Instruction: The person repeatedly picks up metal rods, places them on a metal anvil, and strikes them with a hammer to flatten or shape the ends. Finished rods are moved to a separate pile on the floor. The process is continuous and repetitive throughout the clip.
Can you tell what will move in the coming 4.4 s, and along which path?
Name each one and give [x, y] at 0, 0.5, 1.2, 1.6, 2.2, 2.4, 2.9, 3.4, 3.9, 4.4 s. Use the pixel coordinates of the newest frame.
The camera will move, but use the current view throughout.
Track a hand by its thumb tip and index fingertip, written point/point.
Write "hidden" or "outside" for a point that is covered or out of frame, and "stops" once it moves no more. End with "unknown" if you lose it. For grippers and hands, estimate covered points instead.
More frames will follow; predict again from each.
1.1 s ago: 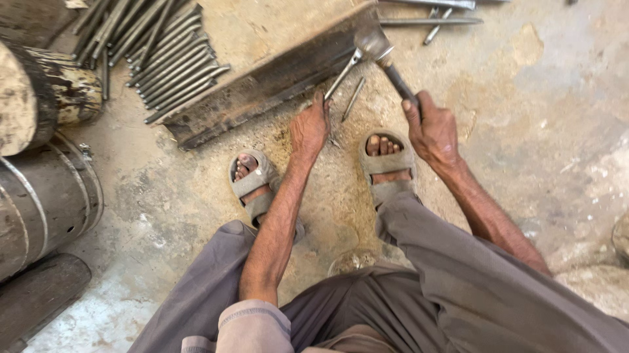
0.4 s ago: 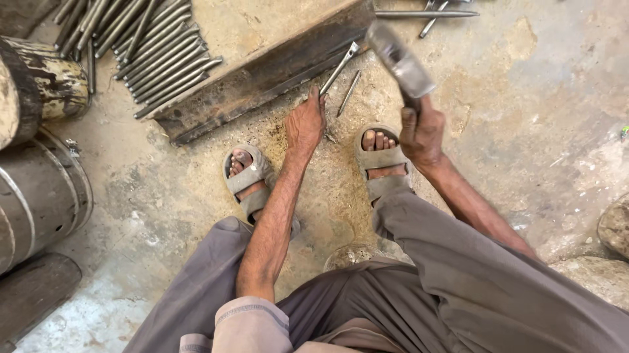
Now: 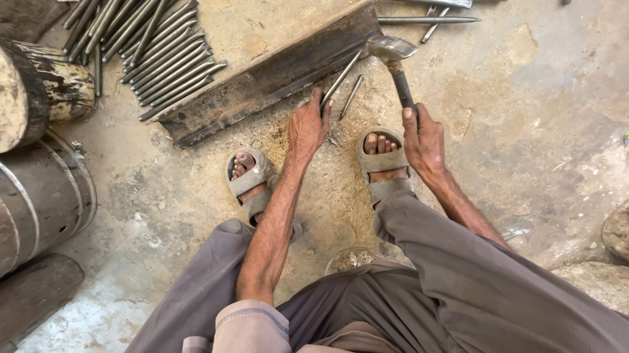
hammer with dark handle: [399, 76] [390, 85] [389, 74] [383, 81] [408, 82] [385, 83] [416, 94] [403, 100] stops
steel rod with flattened end: [341, 77] [343, 73] [343, 72] [340, 77] [344, 72] [340, 76] [354, 60] outside hidden hidden
left hand: [330, 104]/[318, 89] [329, 100]/[320, 91] [328, 96]/[322, 85] [326, 100]/[321, 87] [327, 101]/[320, 88] [328, 95]/[321, 82] [338, 93]/[347, 106] [399, 3]/outside [261, 10]/outside [151, 45]/[128, 21]
right hand: [409, 112]/[405, 122] [400, 109]/[406, 119] [404, 106]/[407, 115] [397, 107]/[401, 118] [415, 113]/[412, 123] [395, 109]/[405, 117] [421, 122]/[428, 125] [417, 131]/[427, 122] stops

